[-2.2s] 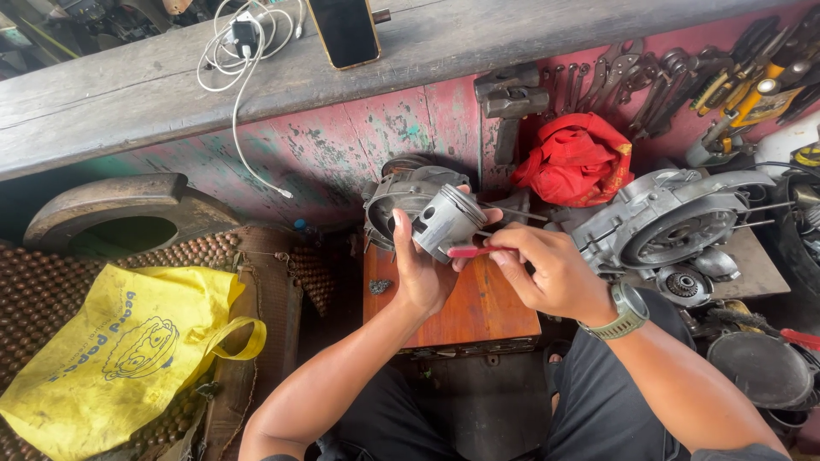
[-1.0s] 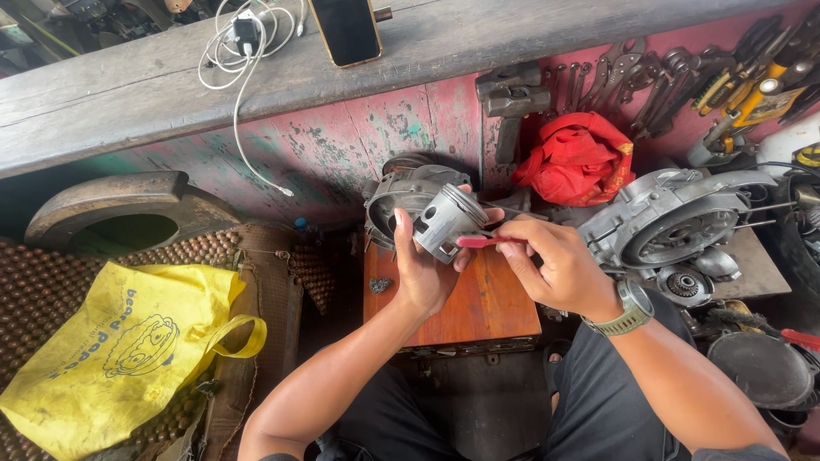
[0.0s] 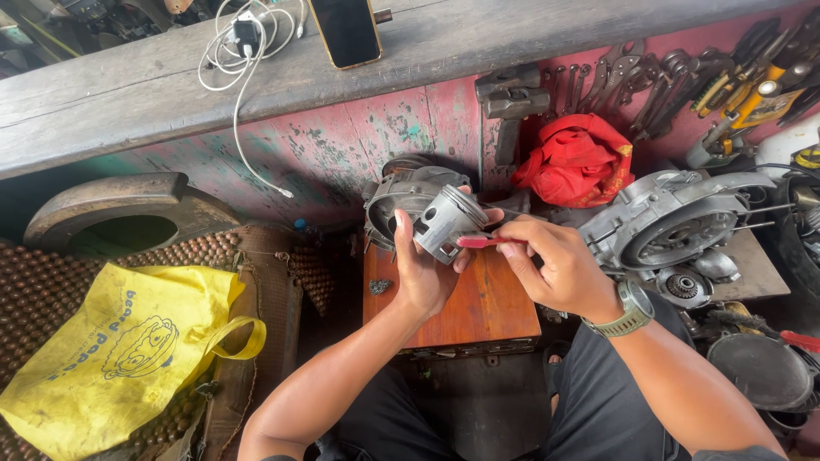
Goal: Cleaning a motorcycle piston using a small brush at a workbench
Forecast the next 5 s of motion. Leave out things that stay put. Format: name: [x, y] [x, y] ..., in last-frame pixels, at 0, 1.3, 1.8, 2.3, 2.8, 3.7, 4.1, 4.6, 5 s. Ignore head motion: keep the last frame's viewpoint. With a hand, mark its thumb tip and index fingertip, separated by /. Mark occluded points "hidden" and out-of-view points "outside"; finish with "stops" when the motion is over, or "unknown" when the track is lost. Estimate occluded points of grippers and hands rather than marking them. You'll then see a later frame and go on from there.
silver motorcycle piston: [448, 224] [428, 177] [428, 196] [434, 240] [439, 242] [446, 242] [444, 242] [436, 243] [434, 243]
small red brush: [488, 242] [465, 181] [463, 180] [464, 227] [475, 225] [484, 224] [482, 226] [469, 236] [470, 235]
left hand: [396, 213]/[470, 186] [381, 174]/[444, 146] [399, 200]/[427, 169] [415, 241]/[426, 207] [418, 246]/[431, 208] [425, 247]/[437, 208] [421, 249]/[436, 208] [409, 248]/[426, 206] [407, 248]/[424, 207]
right hand: [506, 241]/[493, 235] [476, 179]/[468, 175] [477, 180]/[464, 177] [476, 227]/[464, 225] [486, 221]/[475, 213] [495, 221]/[493, 217] [491, 221]/[490, 219] [479, 227]/[476, 224] [480, 227]/[477, 224]

